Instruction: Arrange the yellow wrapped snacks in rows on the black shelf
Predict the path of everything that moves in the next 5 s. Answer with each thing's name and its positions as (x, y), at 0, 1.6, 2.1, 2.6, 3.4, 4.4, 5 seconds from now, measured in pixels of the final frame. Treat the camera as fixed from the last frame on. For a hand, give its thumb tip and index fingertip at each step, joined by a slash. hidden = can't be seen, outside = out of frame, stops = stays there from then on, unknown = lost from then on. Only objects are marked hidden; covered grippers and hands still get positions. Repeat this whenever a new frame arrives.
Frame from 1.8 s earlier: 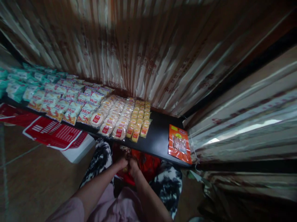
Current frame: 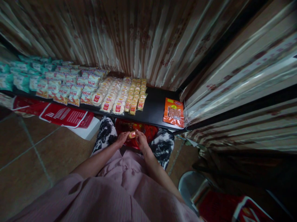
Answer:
yellow wrapped snack: (132, 134) (135, 133) (133, 132) (138, 130) (142, 121) (143, 110) (141, 107)
left hand: (130, 133)/(132, 135) (134, 135)/(133, 136) (131, 133)/(133, 136) (137, 135)/(134, 132) (138, 128)/(140, 122) (140, 123)/(143, 115) (138, 120)/(142, 112)
right hand: (136, 130)/(138, 133) (136, 131)/(137, 132) (135, 132)/(136, 132) (139, 132)/(138, 131) (145, 124)/(144, 120) (145, 112)/(144, 110) (143, 110)/(143, 107)

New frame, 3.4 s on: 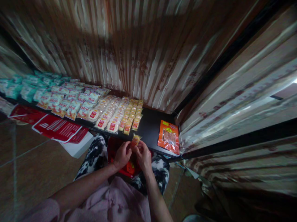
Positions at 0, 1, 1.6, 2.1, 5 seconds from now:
yellow wrapped snack: (135, 141) (137, 128) (135, 125) (135, 125) (133, 129)
left hand: (129, 149)/(132, 143) (131, 145)/(136, 135) (131, 141)/(135, 132) (130, 141)/(134, 133) (118, 154)/(122, 149)
right hand: (136, 146)/(137, 142) (138, 132)/(138, 130) (136, 130)/(136, 127) (136, 130)/(137, 127) (121, 151)/(119, 153)

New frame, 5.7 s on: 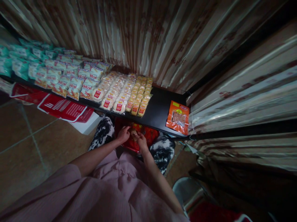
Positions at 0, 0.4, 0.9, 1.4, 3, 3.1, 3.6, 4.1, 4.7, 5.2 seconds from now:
yellow wrapped snack: (134, 134) (136, 135) (138, 135) (135, 134) (134, 133) (134, 134) (138, 133) (142, 135) (149, 125) (154, 116)
left hand: (127, 133)/(131, 128) (131, 137)/(136, 130) (134, 139)/(135, 134) (132, 134)/(133, 138) (133, 136)/(133, 137) (133, 136)/(133, 137) (135, 135)/(134, 138) (138, 136)/(136, 136) (142, 128)/(144, 128) (149, 124)/(152, 118)
right hand: (134, 134)/(136, 133) (138, 132)/(137, 135) (142, 131)/(140, 133) (138, 135)/(139, 134) (135, 137)/(136, 134) (134, 138)/(136, 134) (136, 139)/(137, 136) (140, 138)/(140, 138) (149, 128)/(151, 124) (156, 118)/(157, 116)

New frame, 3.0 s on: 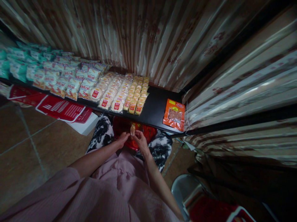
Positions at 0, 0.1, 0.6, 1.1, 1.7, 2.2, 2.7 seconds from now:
yellow wrapped snack: (133, 131) (133, 132) (136, 131) (140, 132) (146, 122) (151, 113) (152, 111)
left hand: (131, 134)/(131, 135) (131, 134)/(132, 135) (134, 133)/(133, 136) (136, 134)/(134, 134) (140, 125)/(142, 125) (146, 122)/(150, 116) (147, 119)/(150, 114)
right hand: (133, 135)/(135, 132) (132, 135)/(135, 132) (135, 137)/(136, 133) (138, 135)/(138, 135) (147, 124)/(149, 121) (153, 116)/(154, 113) (152, 114)/(152, 112)

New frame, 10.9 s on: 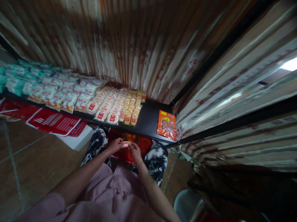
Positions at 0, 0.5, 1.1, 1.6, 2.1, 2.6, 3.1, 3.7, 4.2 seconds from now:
yellow wrapped snack: (126, 144) (128, 145) (132, 143) (134, 145) (136, 144) (140, 141) (146, 131) (148, 126) (148, 126)
left hand: (123, 144)/(124, 142) (123, 143)/(125, 142) (128, 144)/(129, 146) (131, 146)/(131, 148) (132, 146)/(133, 145) (138, 145)/(139, 142) (144, 136)/(143, 132) (147, 131)/(146, 128) (148, 130)/(147, 127)
right hand: (129, 145)/(129, 144) (131, 145)/(131, 145) (135, 142)/(134, 140) (136, 143)/(136, 143) (138, 143)/(137, 141) (143, 140)/(142, 138) (149, 133)/(148, 129) (151, 128)/(150, 125) (150, 129)/(151, 125)

